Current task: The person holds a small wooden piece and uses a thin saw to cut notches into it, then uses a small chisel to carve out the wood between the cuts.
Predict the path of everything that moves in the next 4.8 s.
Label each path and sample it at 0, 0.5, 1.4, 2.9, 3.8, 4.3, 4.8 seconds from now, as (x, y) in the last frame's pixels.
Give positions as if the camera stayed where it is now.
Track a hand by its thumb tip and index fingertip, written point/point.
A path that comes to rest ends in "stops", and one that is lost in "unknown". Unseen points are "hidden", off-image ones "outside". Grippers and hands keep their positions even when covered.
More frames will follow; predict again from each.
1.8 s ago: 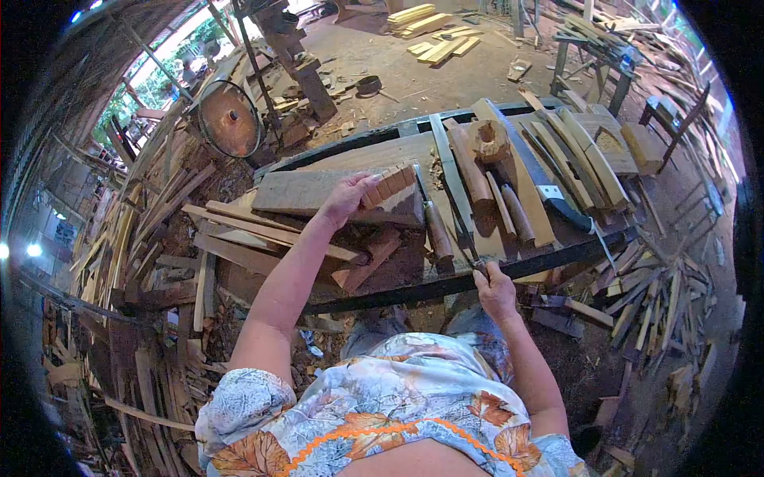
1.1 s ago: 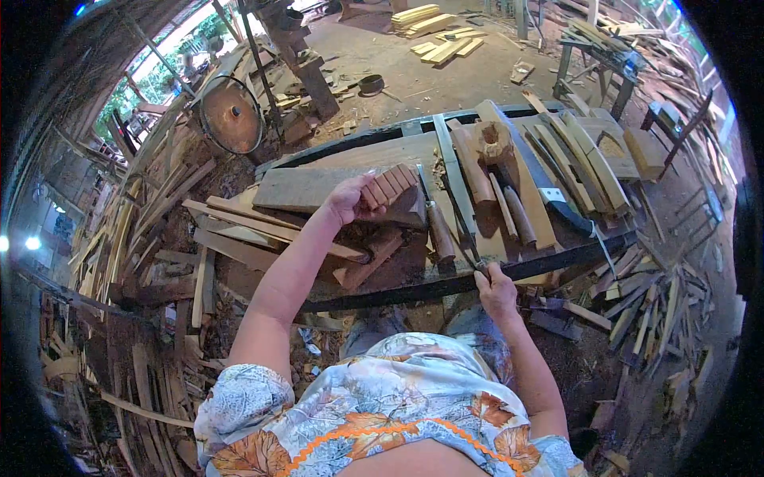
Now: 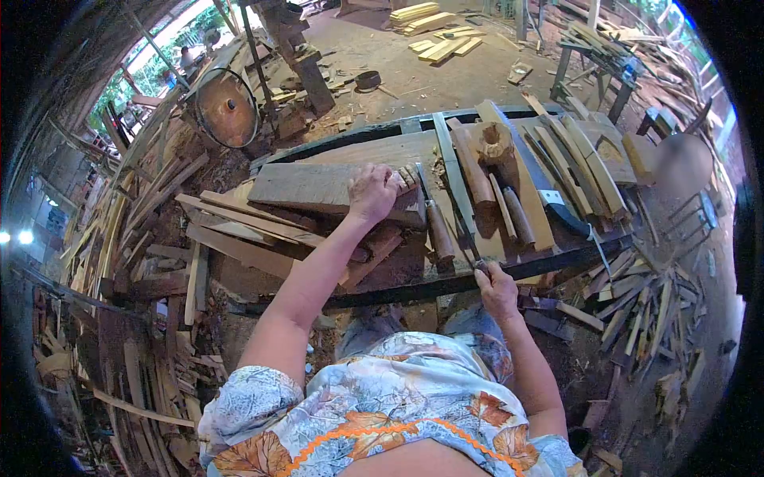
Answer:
thin file-like saw blade with handle: (469, 238) (413, 171) (413, 184) (414, 182) (432, 200) (423, 190) (399, 159)
right hand: (478, 271)/(486, 273) (440, 219)/(449, 218) (438, 228)/(449, 228) (443, 226)/(452, 226) (464, 251)/(471, 252) (453, 242)/(456, 240) (425, 198)/(430, 198)

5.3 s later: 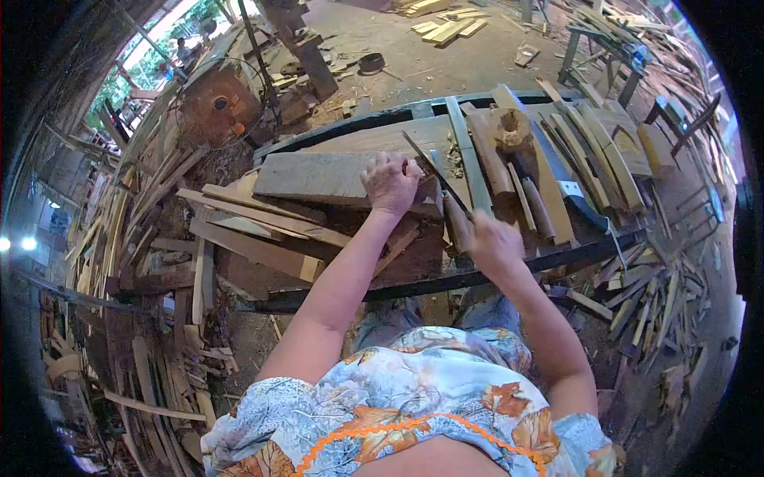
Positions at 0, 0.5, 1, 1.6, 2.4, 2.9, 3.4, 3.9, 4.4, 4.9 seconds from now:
thin file-like saw blade with handle: (441, 178) (457, 202) (419, 150) (415, 143) (419, 148) (465, 182) (422, 164) (437, 186) (445, 196) (412, 152)
right hand: (472, 226)/(478, 224) (489, 259)/(494, 257) (453, 196)/(454, 195) (444, 185)/(445, 184) (450, 191)/(453, 190) (499, 252)/(506, 249) (452, 213)/(459, 211) (476, 241)/(477, 238) (479, 251)/(481, 247) (446, 200)/(444, 195)

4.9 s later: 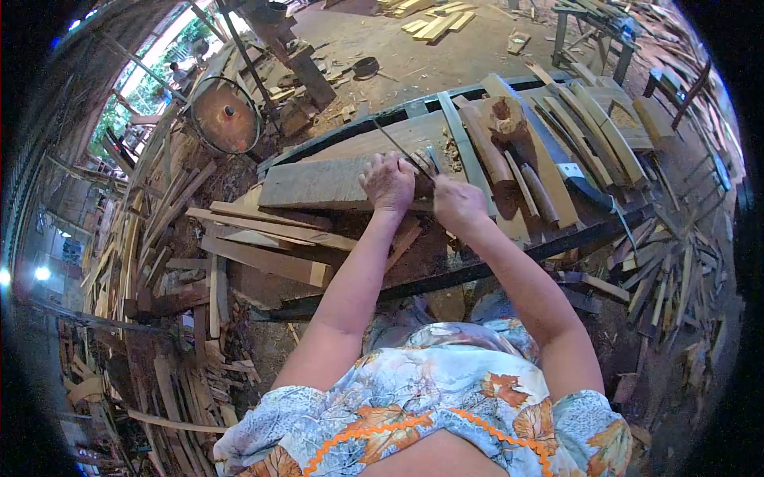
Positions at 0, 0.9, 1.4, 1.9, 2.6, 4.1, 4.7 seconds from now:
thin file-like saw blade with handle: (405, 150) (447, 198) (410, 155) (411, 157) (452, 201) (399, 155) (394, 151)
right hand: (443, 194)/(441, 190) (487, 248)/(488, 245) (448, 200)/(449, 199) (452, 199)/(450, 198) (490, 255)/(498, 252) (439, 197)/(438, 194) (433, 193)/(435, 193)

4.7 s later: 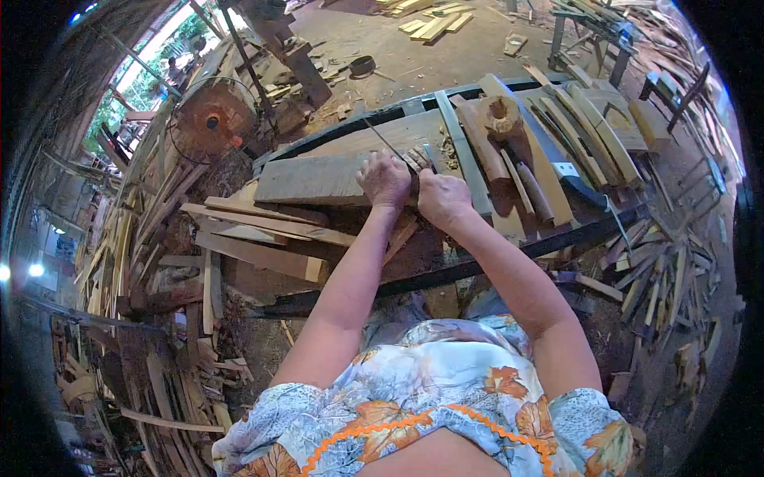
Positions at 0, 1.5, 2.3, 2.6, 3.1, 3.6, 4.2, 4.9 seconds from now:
thin file-like saw blade with handle: (393, 147) (409, 164) (430, 189) (408, 161) (446, 201) (433, 191) (398, 152) (398, 162)
right hand: (431, 189)/(432, 189) (447, 210)/(448, 207) (471, 240)/(474, 234) (450, 204)/(451, 202) (491, 255)/(493, 249) (477, 245)/(479, 240) (437, 194)/(439, 192) (433, 204)/(440, 203)

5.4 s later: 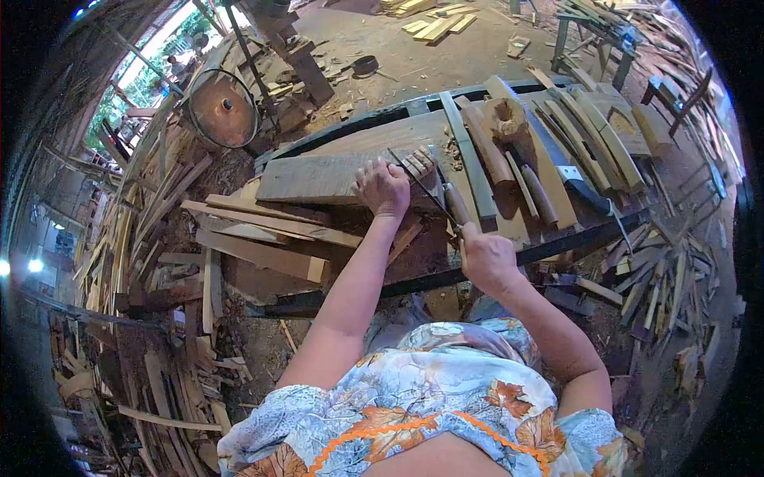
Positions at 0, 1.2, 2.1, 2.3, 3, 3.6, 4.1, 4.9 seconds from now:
thin file-like saw blade with handle: (426, 191) (431, 180) (440, 187) (403, 148) (406, 151) (409, 152) (411, 154) (430, 193)
right hand: (466, 241)/(474, 238) (469, 231)/(472, 227) (482, 240)/(482, 235) (444, 191)/(443, 188) (445, 192)/(446, 190) (451, 198)/(450, 194) (449, 202)/(452, 200) (471, 245)/(476, 242)

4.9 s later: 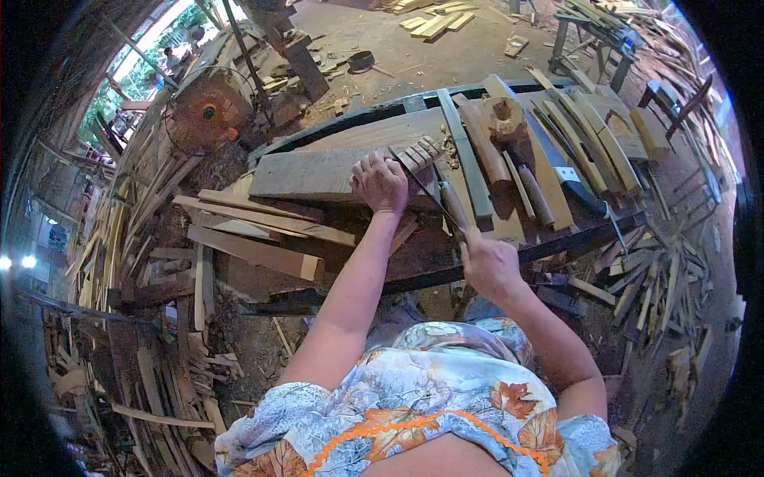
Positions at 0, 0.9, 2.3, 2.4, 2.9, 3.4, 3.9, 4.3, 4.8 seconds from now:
thin file-like saw blade with handle: (427, 192) (416, 178) (405, 165) (394, 154) (412, 174) (426, 178) (399, 169) (425, 198) (401, 171)
right hand: (468, 245)/(473, 243) (460, 228)/(461, 225) (448, 215)/(449, 210) (434, 199)/(435, 196) (458, 226)/(459, 224) (471, 239)/(480, 238) (437, 217)/(445, 216) (463, 255)/(473, 251) (442, 220)/(444, 218)

